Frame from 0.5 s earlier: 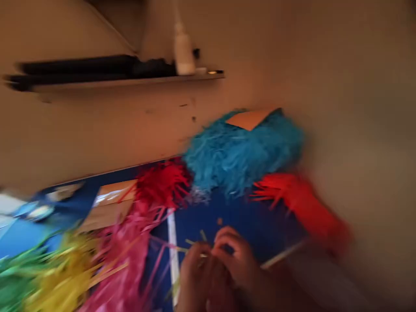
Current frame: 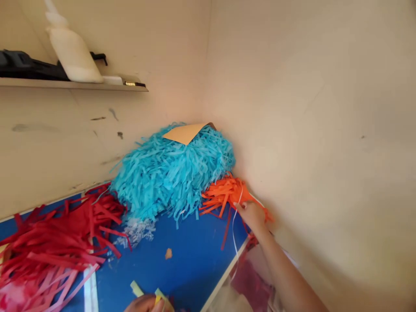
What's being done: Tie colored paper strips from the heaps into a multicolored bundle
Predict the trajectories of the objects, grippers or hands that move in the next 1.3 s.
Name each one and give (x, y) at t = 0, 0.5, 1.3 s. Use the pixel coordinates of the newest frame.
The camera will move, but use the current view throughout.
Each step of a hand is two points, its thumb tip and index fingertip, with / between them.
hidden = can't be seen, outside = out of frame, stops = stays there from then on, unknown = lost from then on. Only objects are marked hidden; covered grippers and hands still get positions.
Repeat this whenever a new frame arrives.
white string: (234, 227) (198, 229) (165, 284)
right hand: (237, 204)/(242, 212) (192, 251)/(193, 256) (183, 220)/(187, 224)

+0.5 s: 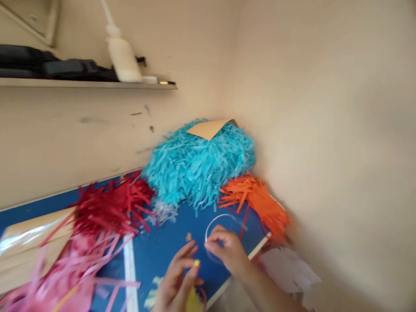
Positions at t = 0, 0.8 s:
yellow, pink and red paper strip bundle: (192, 299) outside
white string: (216, 218) (186, 258)
left hand: (197, 268)/(200, 271) (167, 292)/(168, 302)
right hand: (210, 237)/(210, 241) (204, 208)/(207, 212)

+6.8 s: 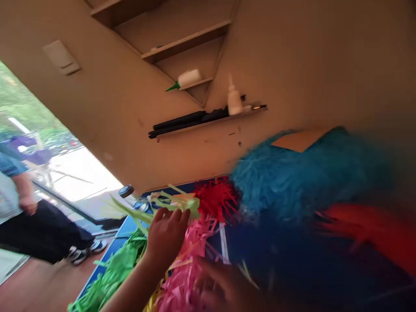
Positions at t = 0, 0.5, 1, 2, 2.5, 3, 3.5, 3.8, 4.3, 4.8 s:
light green fringed paper piece: (170, 206) (232, 229) (254, 243) (256, 249) (253, 247) (251, 249) (253, 247) (254, 246) (255, 244) (250, 242)
left hand: (176, 217)/(183, 215) (218, 250)/(228, 235) (261, 270)/(272, 260) (242, 246)/(239, 252) (249, 258)/(252, 254) (248, 257)/(250, 258) (241, 245)/(242, 252) (241, 242)/(239, 252) (241, 242)/(243, 243) (244, 244)/(247, 248)
right hand: (209, 290)/(199, 256) (228, 233)/(225, 221) (291, 271)/(279, 250) (267, 242)/(269, 246) (268, 256)/(263, 255) (265, 254)/(257, 249) (264, 241)/(269, 248) (263, 238)/(271, 246) (264, 240)/(263, 239) (258, 244)/(258, 244)

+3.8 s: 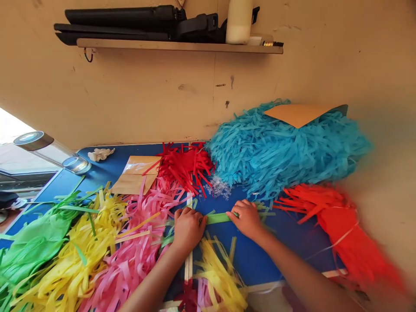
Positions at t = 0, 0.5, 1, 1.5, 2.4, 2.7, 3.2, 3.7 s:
left hand: (206, 215)/(201, 224) (205, 215)/(207, 215) (208, 218)/(210, 220) (204, 216)/(202, 220) (211, 215)/(214, 218) (205, 224)/(211, 223) (206, 220)/(204, 223) (211, 224)/(218, 223)
right hand: (228, 210)/(233, 217) (229, 213)/(229, 212) (222, 217)/(223, 217) (229, 211)/(232, 214) (218, 213)/(219, 213) (229, 215)/(228, 219) (231, 213)/(232, 214) (223, 218)/(222, 220)

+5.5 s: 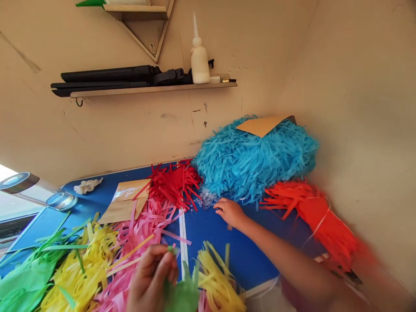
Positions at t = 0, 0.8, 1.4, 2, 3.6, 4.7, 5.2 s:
light green fringed paper piece: hidden (203, 281) (207, 288) (210, 276) (213, 270) hidden hidden
white string: (312, 236) (312, 236) (312, 236) (312, 236) (312, 236) (303, 239) (319, 246)
right hand: (219, 210)/(216, 209) (209, 245)/(208, 246) (214, 239)/(213, 244) (214, 244)/(214, 245) (220, 255)/(219, 259) (317, 193)/(311, 192) (344, 179)/(335, 179)

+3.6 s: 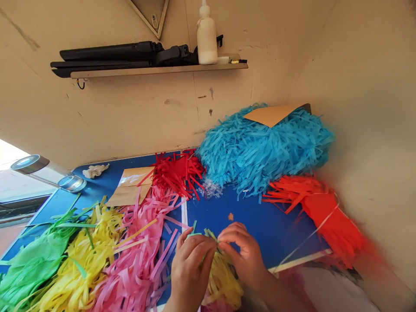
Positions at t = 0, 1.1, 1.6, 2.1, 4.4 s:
light green fringed paper piece: (212, 256) hidden hidden (222, 260) hidden
white string: (313, 232) (302, 232) (317, 240) (286, 237) hidden
right hand: (219, 242)/(218, 246) (325, 188)/(319, 187) (358, 175)/(347, 174) (297, 211)/(291, 216) unknown

